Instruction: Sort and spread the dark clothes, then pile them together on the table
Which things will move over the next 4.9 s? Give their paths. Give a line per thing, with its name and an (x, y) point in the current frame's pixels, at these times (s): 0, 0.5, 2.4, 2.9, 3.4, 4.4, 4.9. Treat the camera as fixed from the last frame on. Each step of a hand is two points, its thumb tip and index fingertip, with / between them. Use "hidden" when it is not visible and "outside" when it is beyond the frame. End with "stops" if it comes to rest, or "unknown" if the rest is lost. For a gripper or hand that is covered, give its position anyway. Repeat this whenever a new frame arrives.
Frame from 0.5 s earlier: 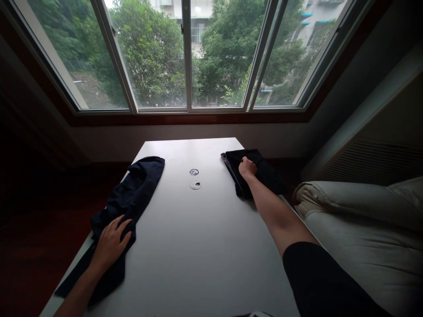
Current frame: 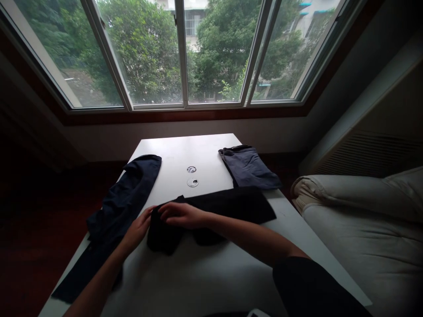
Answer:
black trousers: (215, 211) (214, 241) (97, 144) (133, 194) (133, 194) (133, 194) hidden
slate blue polo shirt: (250, 168) (250, 168) (250, 168) (250, 168) (253, 168) (176, 232) (113, 229)
left hand: (154, 216)/(158, 208) (159, 261)/(162, 224) unknown
right hand: (166, 224)/(161, 217) (241, 221)/(230, 202) (123, 155)/(109, 136) (194, 178)/(191, 179) (239, 161)/(237, 160) (207, 179)/(212, 172) (179, 137)/(180, 137)

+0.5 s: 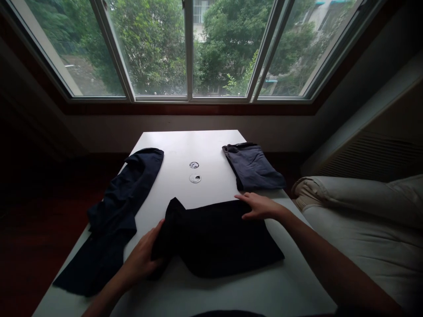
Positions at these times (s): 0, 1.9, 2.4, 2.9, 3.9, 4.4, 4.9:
black trousers: (217, 238) (98, 131) (138, 190) (138, 190) (138, 190) hidden hidden
slate blue polo shirt: (253, 167) (253, 167) (253, 167) (259, 165) (179, 228) (115, 225) (133, 212)
right hand: (244, 219)/(234, 199) (127, 146)/(111, 123) (199, 174)/(195, 175) (244, 158)/(242, 157) (210, 175)/(215, 167) (184, 130)/(185, 130) (215, 155)/(215, 154)

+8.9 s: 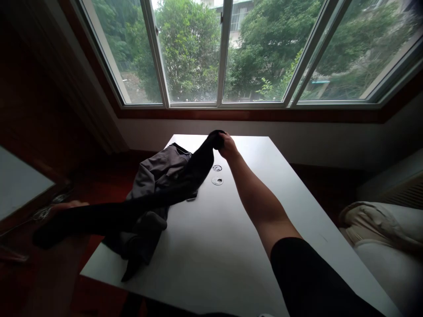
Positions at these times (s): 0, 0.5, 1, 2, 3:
slate blue polo shirt: (142, 247) (142, 247) (156, 234) (153, 215) (153, 215)
gray garment: (155, 176) (155, 176) (150, 211) (148, 203) (148, 203)
black garment: (149, 203) (146, 184) (164, 169) (161, 173) (161, 173)
right hand: (219, 133)/(220, 134) (200, 165)/(201, 167) (180, 161)/(181, 161) (178, 230)/(173, 225) (224, 214)/(220, 210)

